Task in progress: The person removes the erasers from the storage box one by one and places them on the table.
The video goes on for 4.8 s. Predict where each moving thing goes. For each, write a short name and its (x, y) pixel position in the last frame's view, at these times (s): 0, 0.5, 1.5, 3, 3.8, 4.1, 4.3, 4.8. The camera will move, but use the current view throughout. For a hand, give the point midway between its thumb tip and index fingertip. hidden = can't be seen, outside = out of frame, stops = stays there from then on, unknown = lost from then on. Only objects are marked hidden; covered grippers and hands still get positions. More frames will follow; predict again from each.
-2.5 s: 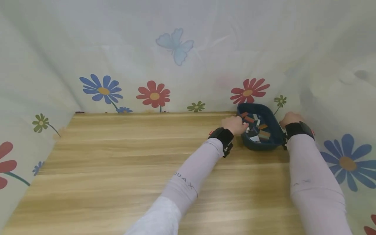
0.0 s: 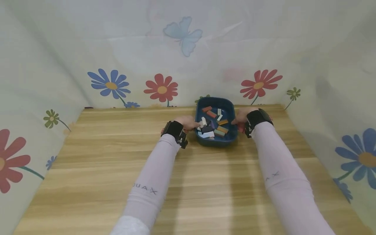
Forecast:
dark blue storage box: (216, 121) (200, 123) (175, 127) stops
red eraser: (211, 114) (211, 114) (211, 114) (211, 114) (211, 114) (211, 114) (140, 100) hidden
left hand: (199, 128) (184, 131) (158, 138) (159, 124) stops
right hand: (237, 126) (221, 126) (198, 129) (190, 118) (173, 119) stops

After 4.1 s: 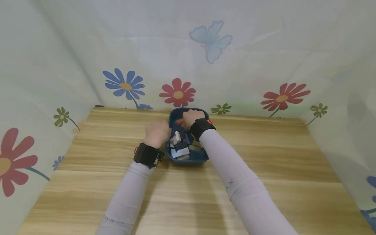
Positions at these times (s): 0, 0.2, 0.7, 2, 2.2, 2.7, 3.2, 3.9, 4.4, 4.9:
red eraser: (184, 125) (184, 126) hidden hidden (195, 113) (248, 115) (285, 127) (280, 133) stops
right hand: (188, 125) (187, 123) (186, 124) (188, 122) (200, 115) (250, 116) (285, 127) (281, 133) (281, 134) (280, 127)

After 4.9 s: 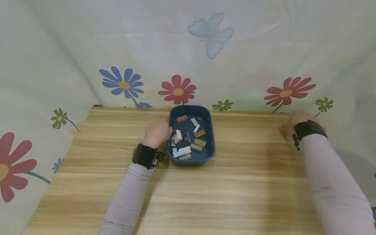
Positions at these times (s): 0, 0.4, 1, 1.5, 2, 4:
right hand: (284, 124) (243, 106) (185, 129) (182, 136) (182, 135) unknown

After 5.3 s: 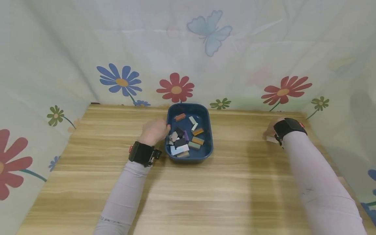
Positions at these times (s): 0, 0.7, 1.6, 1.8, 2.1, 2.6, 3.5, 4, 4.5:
black eraser: (179, 133) (179, 133) (180, 134) (180, 134) (180, 134) (193, 123) (222, 98) (248, 118) (252, 124)
right hand: (266, 132) (212, 110) (184, 134) (185, 133) (184, 131) (187, 128) (224, 100) (250, 118) (256, 122)

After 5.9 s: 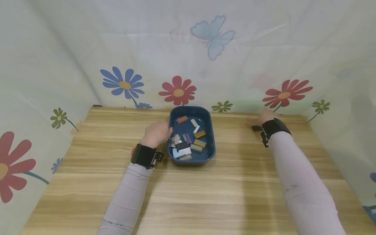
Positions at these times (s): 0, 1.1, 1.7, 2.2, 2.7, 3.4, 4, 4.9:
red and green eraser: (182, 119) (182, 119) (178, 121) (179, 122) (180, 120) (183, 118) (252, 110) (253, 142)
right hand: (253, 119) (186, 114) (182, 118) (182, 121) (183, 122) (187, 117) (250, 111) (253, 143)

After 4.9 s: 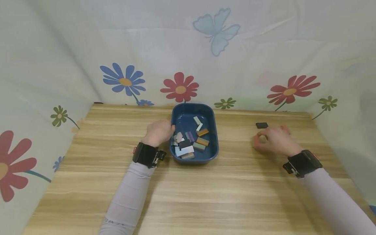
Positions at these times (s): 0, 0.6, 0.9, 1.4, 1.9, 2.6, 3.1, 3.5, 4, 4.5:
right hand: (257, 142) (261, 145) (260, 145) (253, 136) (207, 129) (192, 134) (192, 137) stops

